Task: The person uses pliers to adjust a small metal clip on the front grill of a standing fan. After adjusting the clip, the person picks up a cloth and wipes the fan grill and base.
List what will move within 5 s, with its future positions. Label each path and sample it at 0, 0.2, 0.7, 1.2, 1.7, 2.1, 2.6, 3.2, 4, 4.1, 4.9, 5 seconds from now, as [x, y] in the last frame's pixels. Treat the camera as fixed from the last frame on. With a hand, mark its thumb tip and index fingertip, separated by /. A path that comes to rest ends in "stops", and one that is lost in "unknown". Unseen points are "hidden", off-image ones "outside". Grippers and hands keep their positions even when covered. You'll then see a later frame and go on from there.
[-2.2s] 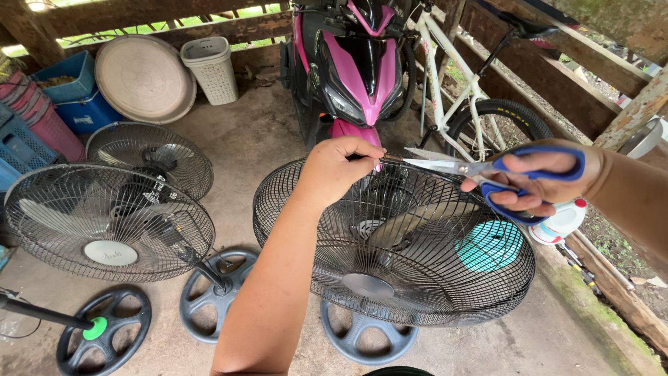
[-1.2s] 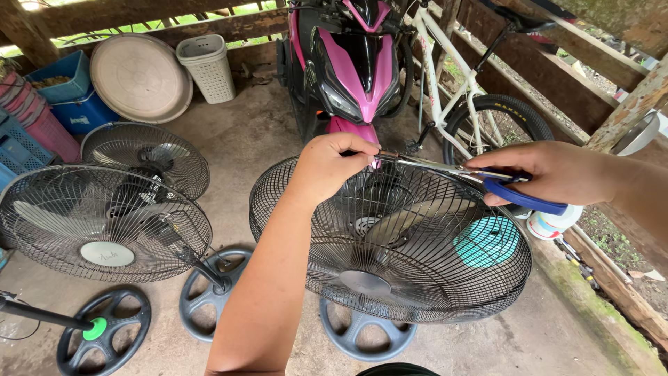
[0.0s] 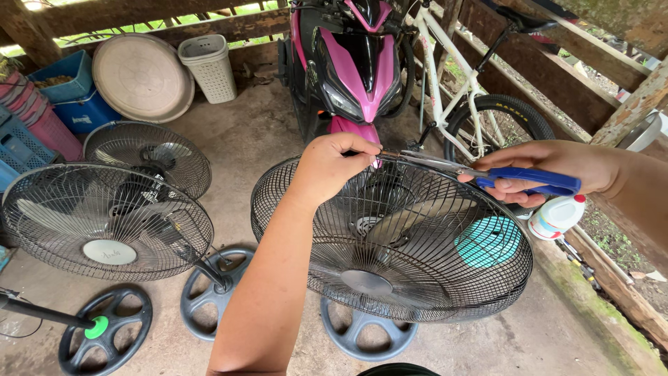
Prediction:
blue-handled scissors: [484, 174] [485, 174] [481, 164] [484, 168] [475, 167] [482, 174] [482, 175] [470, 169] [479, 180] stops
right hand: [496, 190]/[459, 183] [497, 185]/[461, 185] [519, 183]/[467, 182] [498, 184]/[466, 173] [493, 190]/[459, 152] [499, 201]/[478, 172] [494, 189]/[456, 180] [492, 194]/[456, 159] [485, 196]/[466, 175] [487, 189]/[455, 181] [489, 192]/[460, 180] [494, 190]/[459, 182]

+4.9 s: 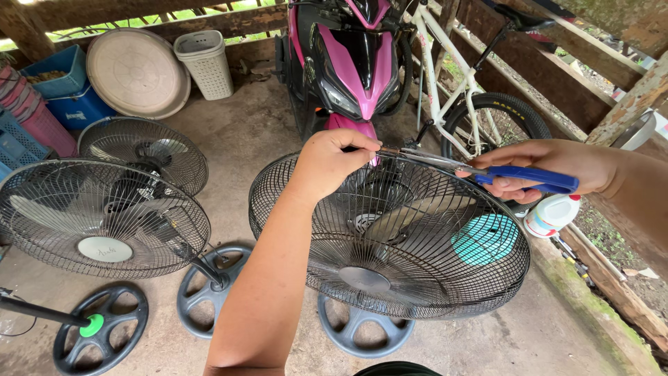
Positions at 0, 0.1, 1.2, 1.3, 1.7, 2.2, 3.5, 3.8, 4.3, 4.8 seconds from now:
blue-handled scissors: [482, 172] [482, 173] [481, 167] [485, 167] [485, 171] [483, 172] [483, 171] [487, 168] [479, 160] [478, 159]
right hand: [488, 188]/[459, 176] [493, 186]/[458, 178] [488, 206]/[462, 164] [494, 197]/[476, 160] [498, 186]/[462, 175] [500, 178]/[470, 168] [486, 208]/[462, 170] [500, 188]/[486, 165] [481, 195]/[456, 150] [479, 192]/[455, 147]

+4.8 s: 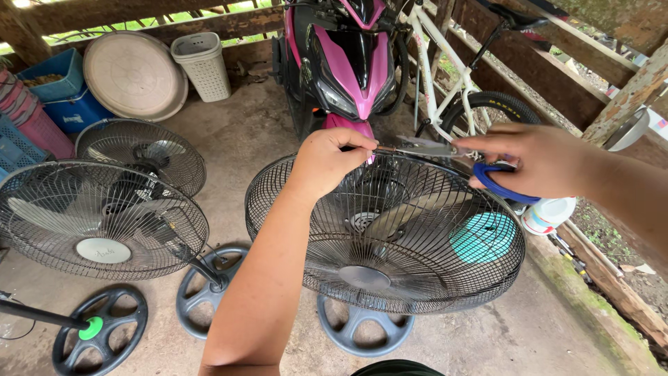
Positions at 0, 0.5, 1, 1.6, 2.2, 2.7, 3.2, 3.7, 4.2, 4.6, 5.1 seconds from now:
blue-handled scissors: [473, 156] [468, 149] [476, 170] [479, 169] [476, 162] [471, 161] [475, 162] [482, 170] [484, 164] stops
right hand: [475, 188]/[450, 144] [496, 158]/[458, 144] [481, 207]/[467, 169] [491, 185]/[459, 173] [499, 164]/[459, 178] [489, 184]/[463, 146] [484, 197]/[463, 157] [481, 193]/[468, 163] [491, 178]/[464, 168] [492, 178]/[457, 171] [494, 175]/[461, 175]

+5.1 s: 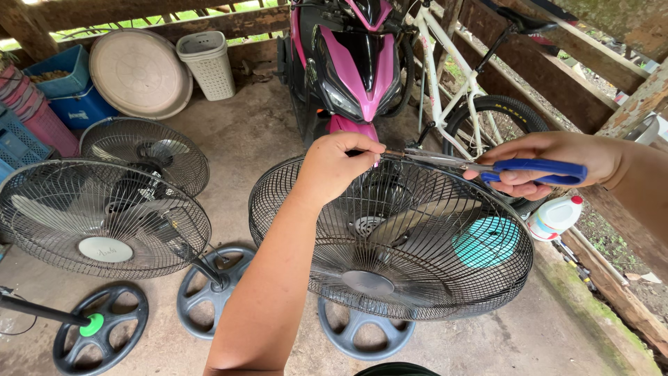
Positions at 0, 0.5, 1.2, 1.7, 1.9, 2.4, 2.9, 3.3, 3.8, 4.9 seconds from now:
right hand: [500, 181]/[466, 180] [487, 205]/[464, 168] [493, 198]/[475, 167] [500, 185]/[466, 187] [504, 179]/[463, 186] [499, 201]/[466, 156] [499, 199]/[468, 181] [493, 199]/[461, 181] [509, 173]/[470, 186] [500, 187]/[466, 152]

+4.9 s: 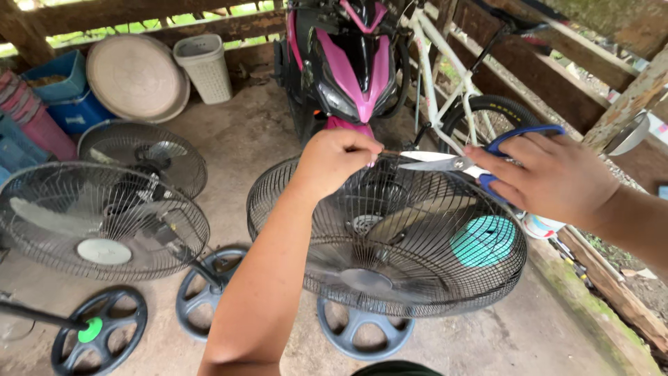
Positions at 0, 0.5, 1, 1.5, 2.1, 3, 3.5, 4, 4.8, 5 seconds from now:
right hand: [493, 184]/[459, 150] [490, 192]/[464, 176] [488, 189]/[458, 179] [485, 189]/[456, 179] [492, 179]/[460, 182] [492, 180]/[456, 147] [487, 182]/[460, 177] [484, 191]/[459, 150] [484, 186]/[453, 182] [485, 183]/[456, 180]

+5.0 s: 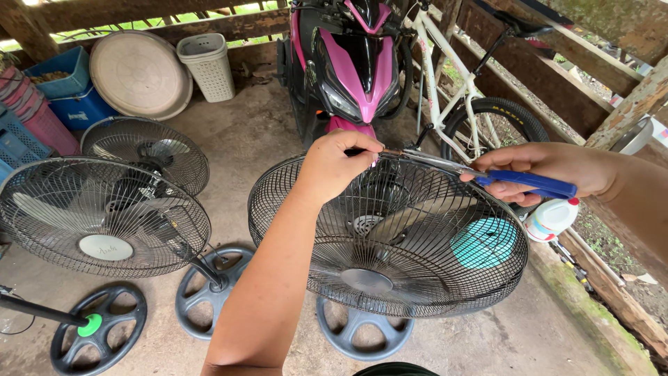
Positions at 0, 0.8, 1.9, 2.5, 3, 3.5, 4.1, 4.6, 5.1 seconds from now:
right hand: [489, 185]/[459, 182] [499, 175]/[463, 181] [496, 191]/[468, 157] [489, 199]/[469, 180] [498, 189]/[463, 181] [495, 185]/[461, 188] [500, 175]/[464, 186] [501, 174]/[466, 180] [505, 154]/[468, 190]

